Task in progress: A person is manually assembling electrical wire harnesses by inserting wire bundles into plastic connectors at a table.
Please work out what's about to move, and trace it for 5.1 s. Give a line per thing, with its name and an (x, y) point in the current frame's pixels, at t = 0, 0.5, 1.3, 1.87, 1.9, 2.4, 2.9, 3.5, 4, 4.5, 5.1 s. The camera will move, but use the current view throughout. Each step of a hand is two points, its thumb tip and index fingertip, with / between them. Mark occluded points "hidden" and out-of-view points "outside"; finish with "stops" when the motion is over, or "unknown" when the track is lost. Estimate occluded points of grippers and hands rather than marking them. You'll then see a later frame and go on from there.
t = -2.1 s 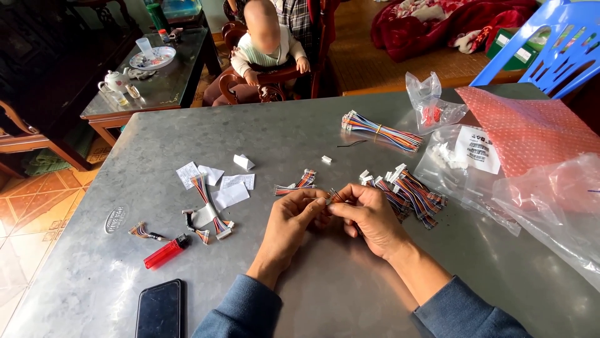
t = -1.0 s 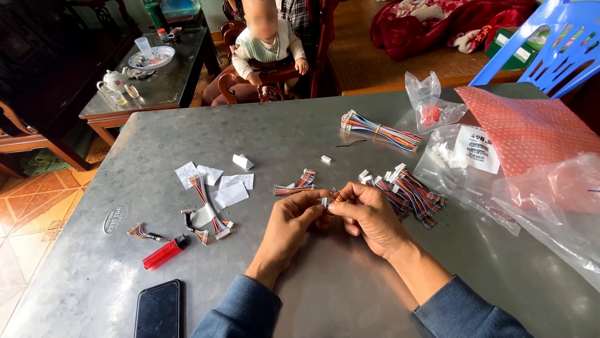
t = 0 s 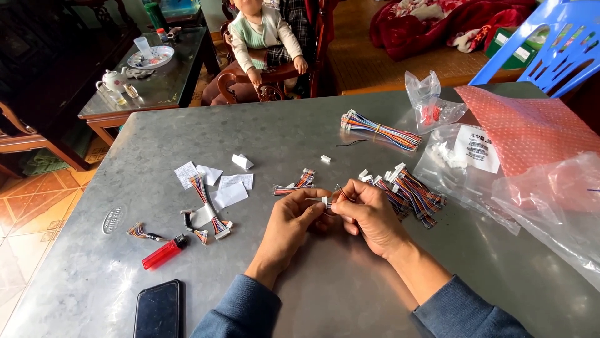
multicolored wire harness with white connector: (337, 202) (333, 201) (334, 204) (332, 203) (332, 203) (332, 203) (333, 203) (332, 203) (332, 204) (331, 205) (359, 217)
left hand: (323, 206)/(330, 194) (317, 203)/(325, 194) (320, 202)/(327, 195) (320, 202)/(326, 194) (320, 201)/(326, 194) (319, 202)/(325, 192) (321, 201)/(327, 193) (321, 202)/(327, 193) (322, 203)/(328, 195) (319, 203)/(327, 196) (299, 205)/(297, 179)
right hand: (330, 208)/(338, 207) (326, 204)/(332, 204) (331, 206)/(337, 206) (327, 206)/(333, 205) (327, 206)/(333, 205) (330, 204)/(335, 203) (333, 207)/(339, 207) (327, 205)/(333, 202) (332, 207)/(337, 209) (330, 207)/(333, 207) (366, 187)/(370, 186)

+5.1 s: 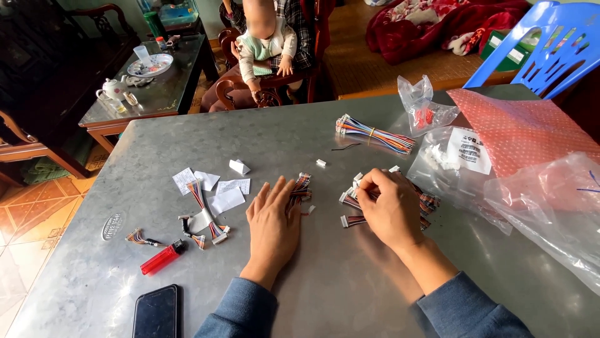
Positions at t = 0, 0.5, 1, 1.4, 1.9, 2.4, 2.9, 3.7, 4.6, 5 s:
multicolored wire harness with white connector: (302, 185) (323, 196) (314, 208) (321, 187) (321, 190) (317, 189) (316, 189) (344, 188) (345, 194) (339, 195)
left hand: (296, 210)/(293, 184) (303, 215)/(317, 207) (299, 203)/(304, 196) (285, 203)/(284, 185) (305, 204)/(305, 199) (319, 204)/(317, 208) (312, 200)/(311, 211) (317, 230)/(312, 226) (319, 198)/(320, 195) (312, 201)/(317, 191)
right hand: (361, 191)/(365, 190) (336, 211)/(332, 194) (330, 211)/(330, 209) (339, 194)/(333, 187) (335, 198)/(335, 199) (324, 203)/(324, 209) (328, 196)/(328, 204) (338, 196)/(337, 196) (330, 202)/(332, 202) (324, 206)/(329, 207)

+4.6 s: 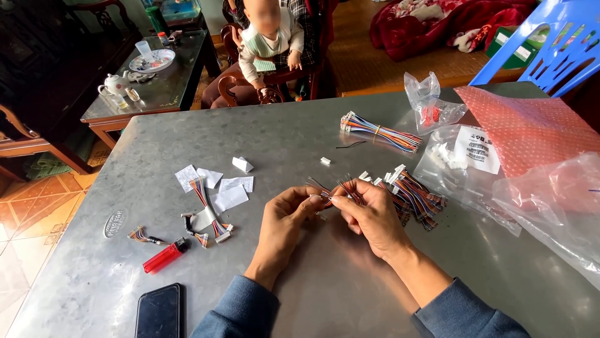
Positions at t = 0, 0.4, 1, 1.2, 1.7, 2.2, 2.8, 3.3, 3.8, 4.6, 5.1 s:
multicolored wire harness with white connector: (349, 192) (343, 193) (344, 199) (342, 199) (334, 197) (337, 197) (336, 198) stops
left hand: (322, 196)/(323, 192) (315, 198)/(320, 188) (318, 201)/(324, 194) (316, 202)/(322, 193) (318, 197)/(323, 198) (321, 207)/(326, 193) (321, 209)/(326, 192) (321, 205)/(326, 194) (324, 202)/(327, 199) (323, 211)/(327, 196) (318, 204)/(325, 198)
right hand: (334, 200)/(336, 200) (328, 204)/(332, 205) (325, 206)/(329, 205) (323, 206)/(326, 204) (324, 203)/(325, 209) (329, 206)/(334, 207) (330, 209)/(335, 207) (324, 210)/(329, 207) (327, 207)/(331, 205) (330, 210)/(335, 208) (328, 210)/(328, 207)

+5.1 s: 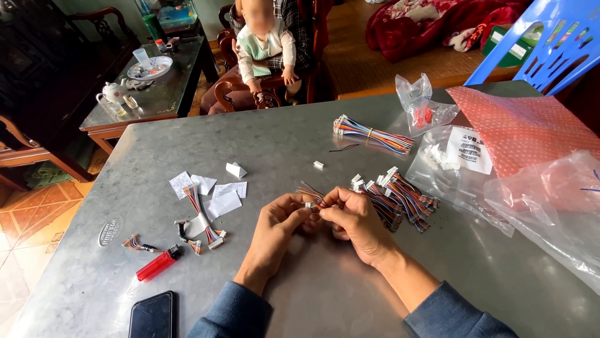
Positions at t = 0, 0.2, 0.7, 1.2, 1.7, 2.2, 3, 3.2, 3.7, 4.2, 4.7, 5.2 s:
right hand: (319, 214)/(320, 212) (315, 215)/(317, 213) (312, 216)/(318, 212) (319, 210)/(325, 210) (323, 211)/(329, 210) (322, 208)/(325, 208) (322, 208)/(328, 207) (323, 207)/(329, 206) (324, 211)/(331, 210) (321, 208)/(328, 206) (325, 210)/(332, 209) (324, 207)/(328, 206)

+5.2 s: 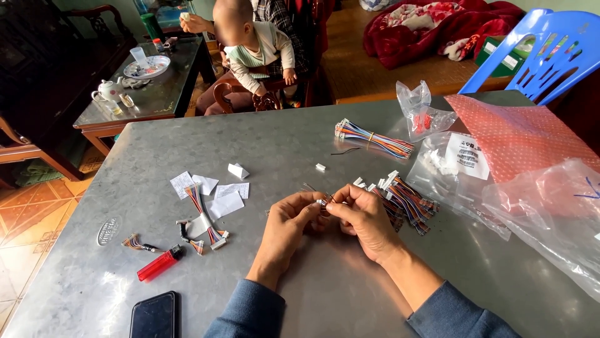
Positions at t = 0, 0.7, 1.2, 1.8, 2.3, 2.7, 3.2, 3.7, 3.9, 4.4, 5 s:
multicolored wire harness with white connector: (330, 201) (330, 202) (331, 203) (330, 202) (330, 203) (330, 203) (330, 203) (329, 205) (329, 205) (330, 203) (349, 204)
left hand: (319, 204)/(326, 198) (318, 206)/(325, 196) (319, 206)/(326, 199) (318, 206)/(325, 200) (319, 206)/(326, 199) (320, 207)/(328, 200) (320, 207)/(328, 200) (320, 208)/(328, 201) (320, 207)/(328, 200) (319, 207)/(326, 199) (299, 212)/(301, 199)

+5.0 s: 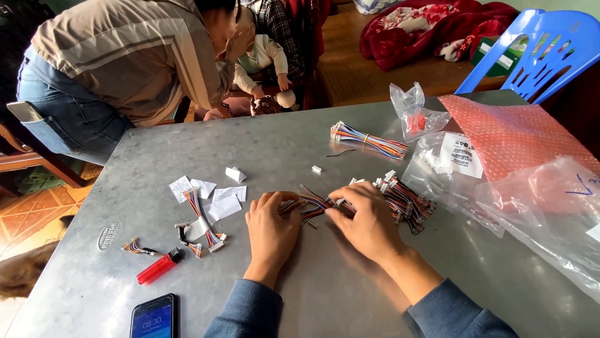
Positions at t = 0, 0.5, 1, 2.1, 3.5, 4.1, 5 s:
multicolored wire bundle with loose ends: (316, 199) (316, 199) hidden hidden (333, 206) stops
left hand: (296, 214)/(298, 201) (289, 211)/(289, 196) (277, 215)/(284, 198) (292, 212)/(294, 204) (320, 222)/(325, 219) (316, 219)/(315, 212) (321, 206)/(321, 203)
right hand: (331, 211)/(331, 200) (327, 211)/(325, 198) (301, 184)/(301, 173) (322, 212)/(326, 213) (331, 195)/(329, 197) (330, 202)/(331, 202) (321, 212)/(326, 211)

